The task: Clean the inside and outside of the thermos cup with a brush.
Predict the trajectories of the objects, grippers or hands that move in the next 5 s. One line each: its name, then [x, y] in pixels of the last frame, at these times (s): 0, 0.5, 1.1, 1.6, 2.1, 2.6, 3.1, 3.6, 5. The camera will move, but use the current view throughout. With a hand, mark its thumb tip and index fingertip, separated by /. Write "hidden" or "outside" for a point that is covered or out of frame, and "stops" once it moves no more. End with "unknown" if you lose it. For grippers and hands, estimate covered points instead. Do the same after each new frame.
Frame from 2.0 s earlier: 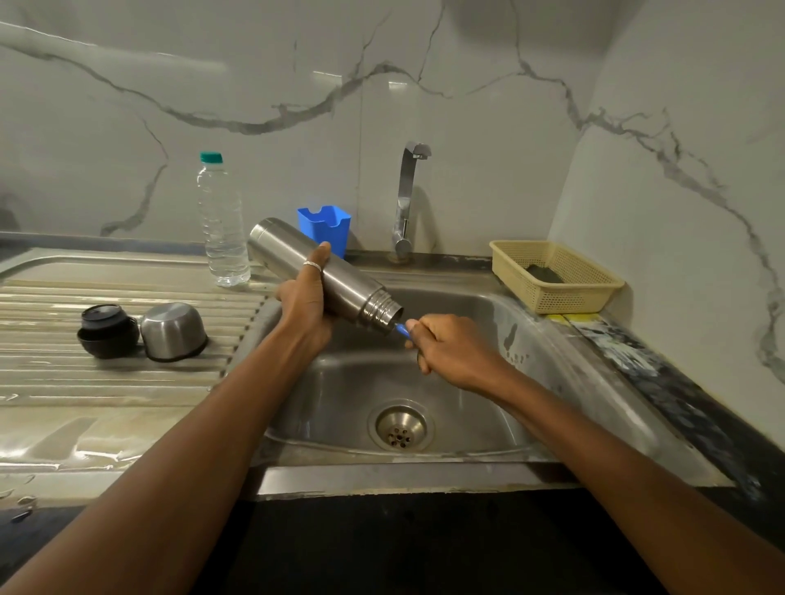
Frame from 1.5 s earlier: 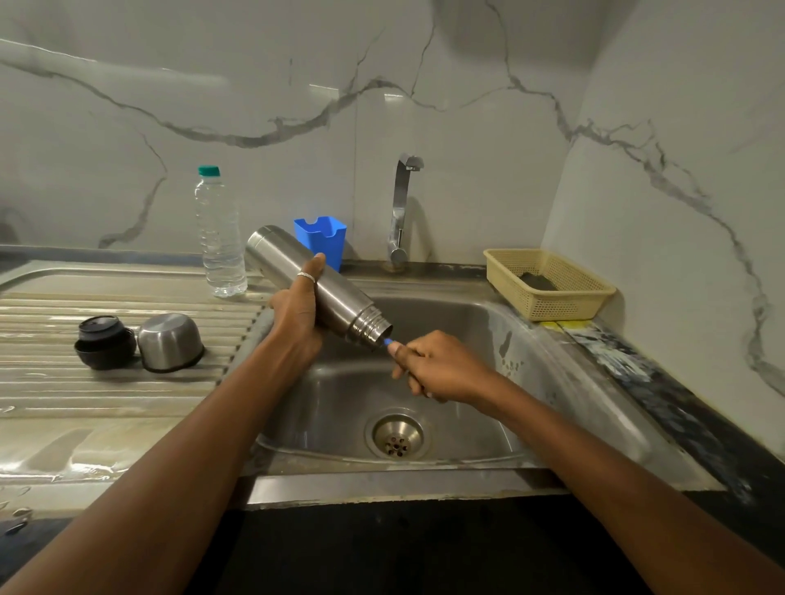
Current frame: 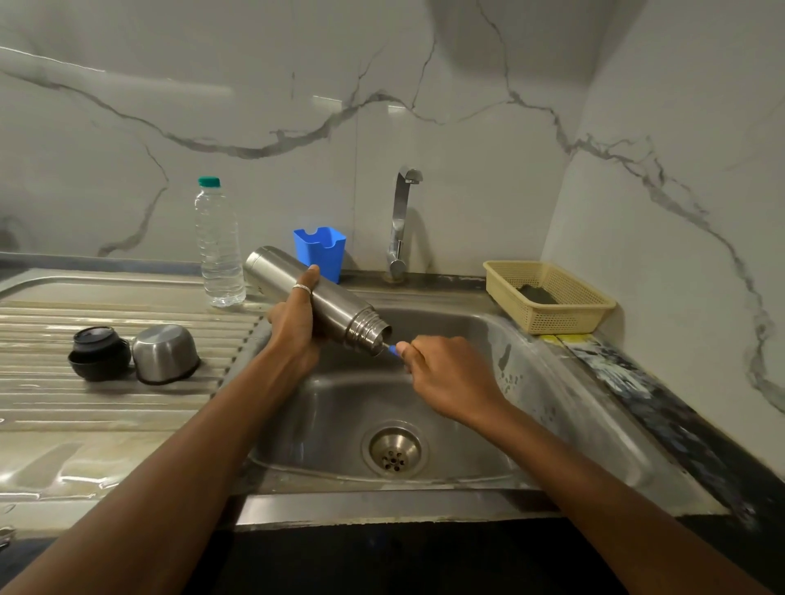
stainless steel thermos: [318, 299] [308, 295] [307, 295] [302, 296] [305, 298] [300, 296] [304, 297] [302, 298] [330, 304]
blue and white bottle brush: [392, 350] [386, 348] [378, 352] [378, 342] [384, 331] [386, 325] [385, 335] [384, 337] [411, 333]
left hand: [323, 273]/[316, 290] [314, 269]/[311, 286] [311, 268]/[313, 285] [304, 269]/[302, 288] [308, 271]/[309, 285] [302, 267]/[300, 287] [308, 271]/[305, 289] [305, 270]/[299, 293] [335, 274]/[340, 293]
right hand: [401, 341]/[412, 364] [392, 346]/[403, 373] [394, 339]/[399, 379] [396, 347]/[414, 378] [406, 335]/[426, 353] [407, 339]/[425, 344] [404, 350]/[424, 348] [401, 356]/[418, 351] [439, 348]/[458, 357]

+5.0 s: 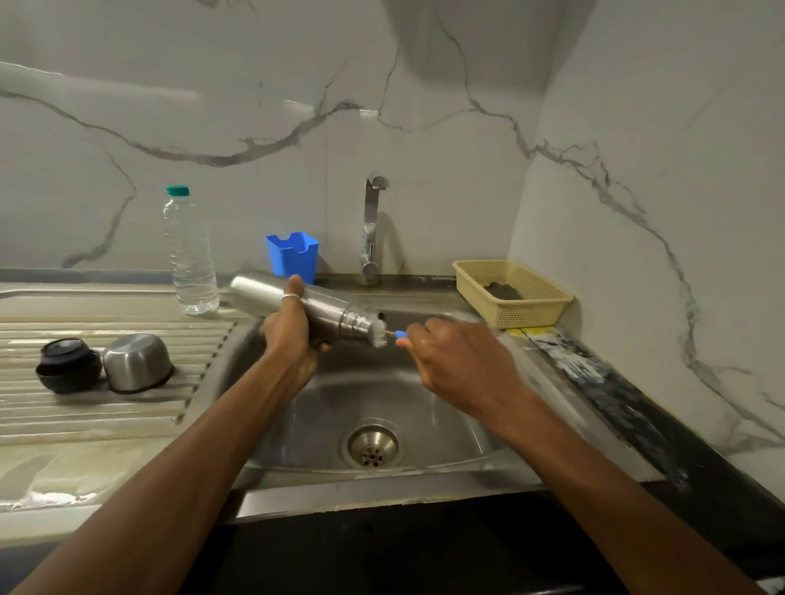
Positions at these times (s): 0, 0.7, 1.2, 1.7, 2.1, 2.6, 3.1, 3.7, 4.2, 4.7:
stainless steel thermos: [304, 308] [298, 299] [280, 294] [245, 290] [258, 292] [261, 287] [231, 288] [252, 284] [256, 287] [270, 282]
blue and white bottle brush: [381, 332] [382, 333] [379, 333] [387, 334] [395, 340] [392, 331] [429, 327] [403, 320] [372, 314] [379, 312]
left hand: [307, 278]/[314, 296] [295, 273]/[305, 288] [276, 271]/[284, 289] [237, 263]/[237, 293] [252, 269]/[247, 297] [255, 266]/[247, 294] [220, 261]/[218, 298] [260, 264]/[237, 291] [273, 269]/[249, 288] [287, 268]/[259, 282]
right hand: [408, 345]/[426, 352] [415, 336]/[416, 369] [417, 346]/[446, 369] [448, 354]/[459, 354] [384, 368]/[408, 317] [383, 341]/[391, 324] [418, 338]/[430, 339] [403, 331]/[407, 319] [380, 327]/[377, 285] [388, 324]/[389, 288]

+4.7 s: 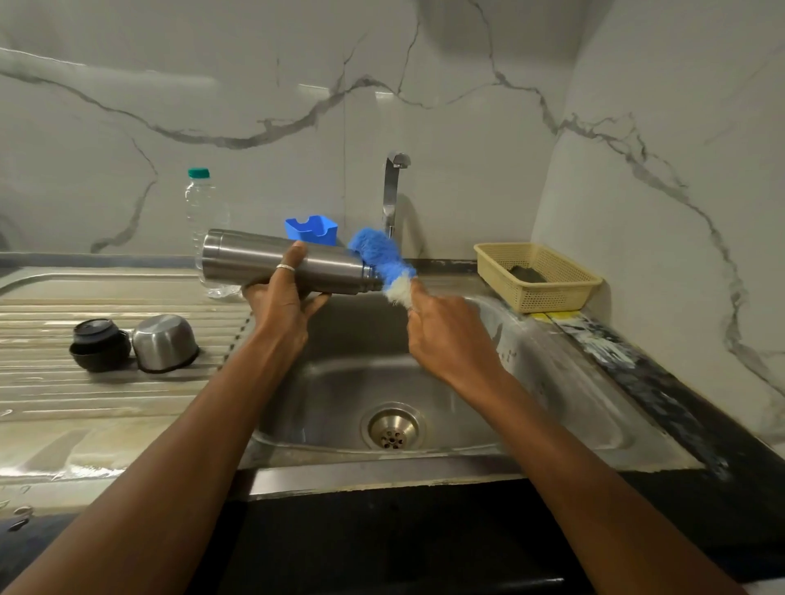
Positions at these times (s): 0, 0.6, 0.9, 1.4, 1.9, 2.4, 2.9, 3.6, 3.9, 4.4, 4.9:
stainless steel thermos: [291, 264] [274, 271] [289, 266] [262, 263] [265, 268] [269, 268] [290, 264] [262, 271] [269, 261] [272, 260] [287, 262]
blue and white bottle brush: [401, 293] [397, 306] [405, 301] [388, 317] [400, 293] [393, 311] [403, 293] [398, 310] [401, 289] [398, 307] [402, 301]
left hand: [307, 249]/[279, 264] [287, 245]/[280, 267] [306, 248]/[295, 261] [289, 248]/[270, 259] [289, 250]/[276, 263] [297, 251]/[285, 261] [315, 251]/[298, 262] [291, 246]/[277, 263] [295, 248]/[289, 252] [299, 248]/[285, 257] [310, 249]/[299, 257]
right hand: [411, 305]/[411, 269] [406, 318]/[402, 288] [412, 312]/[411, 290] [398, 329]/[392, 294] [413, 306]/[408, 270] [405, 322]/[400, 288] [408, 305]/[411, 281] [406, 322]/[407, 300] [408, 301]/[410, 281] [406, 322]/[407, 296] [410, 315]/[413, 288]

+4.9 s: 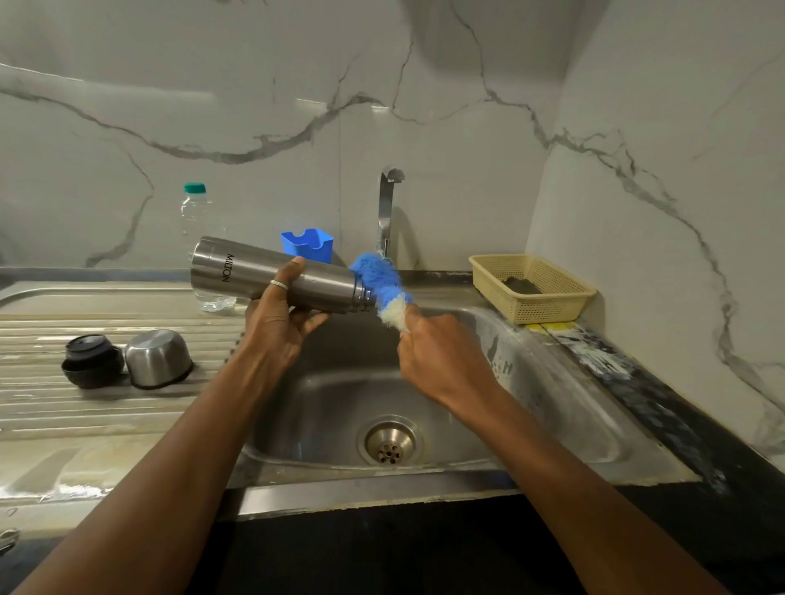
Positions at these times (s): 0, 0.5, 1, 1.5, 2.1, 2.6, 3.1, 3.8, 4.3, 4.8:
blue and white bottle brush: [396, 314] [391, 311] [384, 332] [389, 320] [395, 322] [389, 321] [384, 346] [386, 336] [386, 332] [390, 327]
left hand: [304, 263]/[294, 270] [310, 265]/[295, 275] [306, 266]/[291, 280] [319, 270]/[301, 283] [321, 282]/[307, 282] [322, 277]/[303, 282] [320, 279]/[304, 289] [314, 272]/[306, 286] [304, 263]/[301, 284] [325, 276]/[307, 280]
right hand: [404, 328]/[408, 302] [399, 325]/[406, 300] [390, 349]/[397, 322] [399, 339]/[402, 323] [402, 339]/[408, 321] [392, 338]/[402, 312] [389, 362]/[395, 339] [390, 351]/[399, 328] [394, 347]/[400, 326] [395, 344]/[406, 316]

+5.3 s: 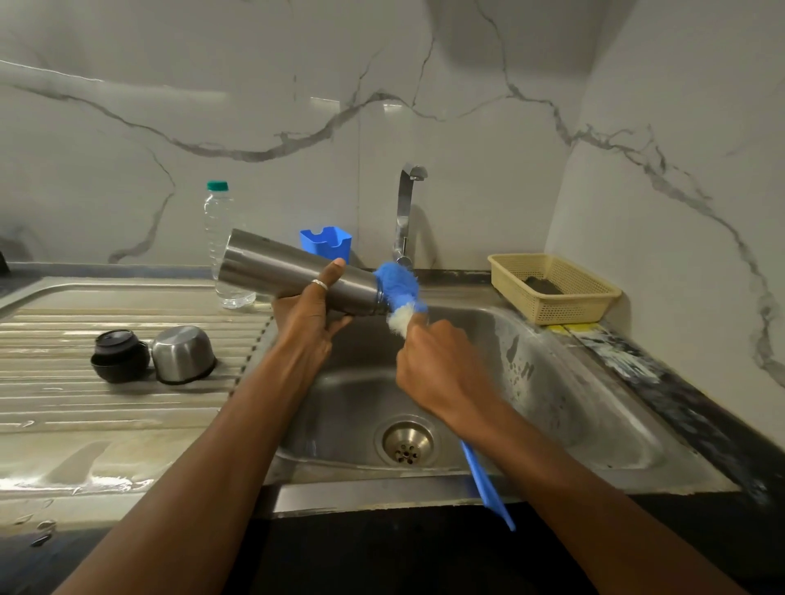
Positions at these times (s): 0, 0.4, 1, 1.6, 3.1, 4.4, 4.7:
blue and white bottle brush: [404, 320] [407, 323] [407, 327] [406, 338] [406, 331] [409, 331] [409, 321]
left hand: [346, 268]/[323, 274] [337, 261]/[332, 278] [339, 266]/[321, 277] [341, 265]/[323, 280] [343, 269]/[328, 285] [350, 279]/[332, 276] [354, 279]/[340, 282]
right hand: [409, 339]/[417, 316] [413, 340]/[421, 315] [418, 345]/[423, 317] [414, 355]/[420, 333] [412, 349]/[419, 330] [412, 349]/[422, 322] [413, 338]/[421, 319]

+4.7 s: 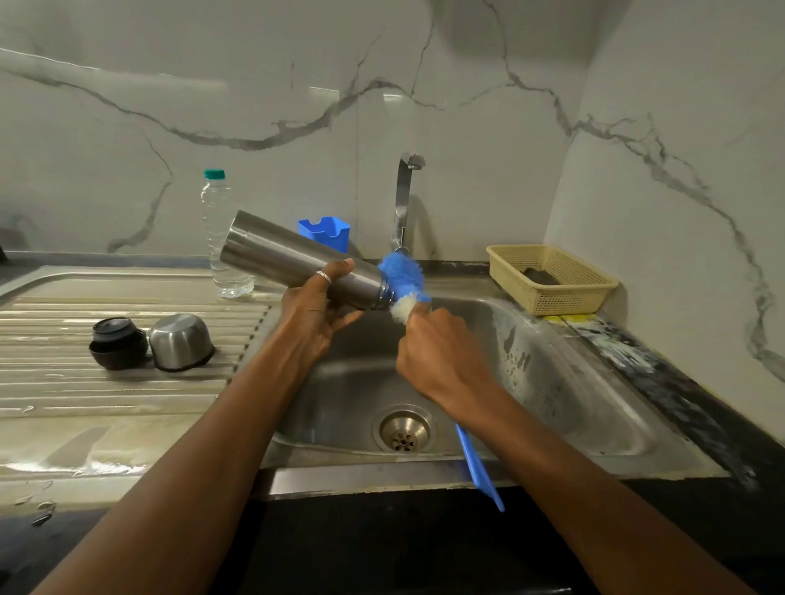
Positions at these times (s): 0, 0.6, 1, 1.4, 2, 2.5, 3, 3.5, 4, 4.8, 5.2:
stainless steel thermos: [307, 261] [306, 260] [286, 266] [302, 265] [305, 257] [294, 268] [298, 267] [298, 271] [288, 270] stops
blue and white bottle brush: [406, 310] [408, 321] [393, 309] [404, 311] [403, 333] [400, 316] [400, 326] [399, 331] [389, 326] [407, 315] [401, 316]
left hand: [352, 268]/[338, 271] [347, 264]/[333, 269] [329, 253]/[318, 266] [342, 252]/[334, 268] [352, 267]/[330, 268] [337, 253]/[329, 273] [340, 253]/[326, 270] [344, 261]/[327, 278] [329, 255]/[319, 275] [304, 249]/[313, 263] [305, 248]/[309, 265]
right hand: [410, 327]/[418, 308] [412, 340]/[420, 314] [404, 328]/[411, 300] [410, 333]/[416, 317] [408, 351]/[416, 334] [405, 334]/[413, 322] [404, 346]/[411, 333] [408, 351]/[413, 340] [396, 345]/[402, 318] [406, 325]/[405, 319] [409, 329]/[399, 305]

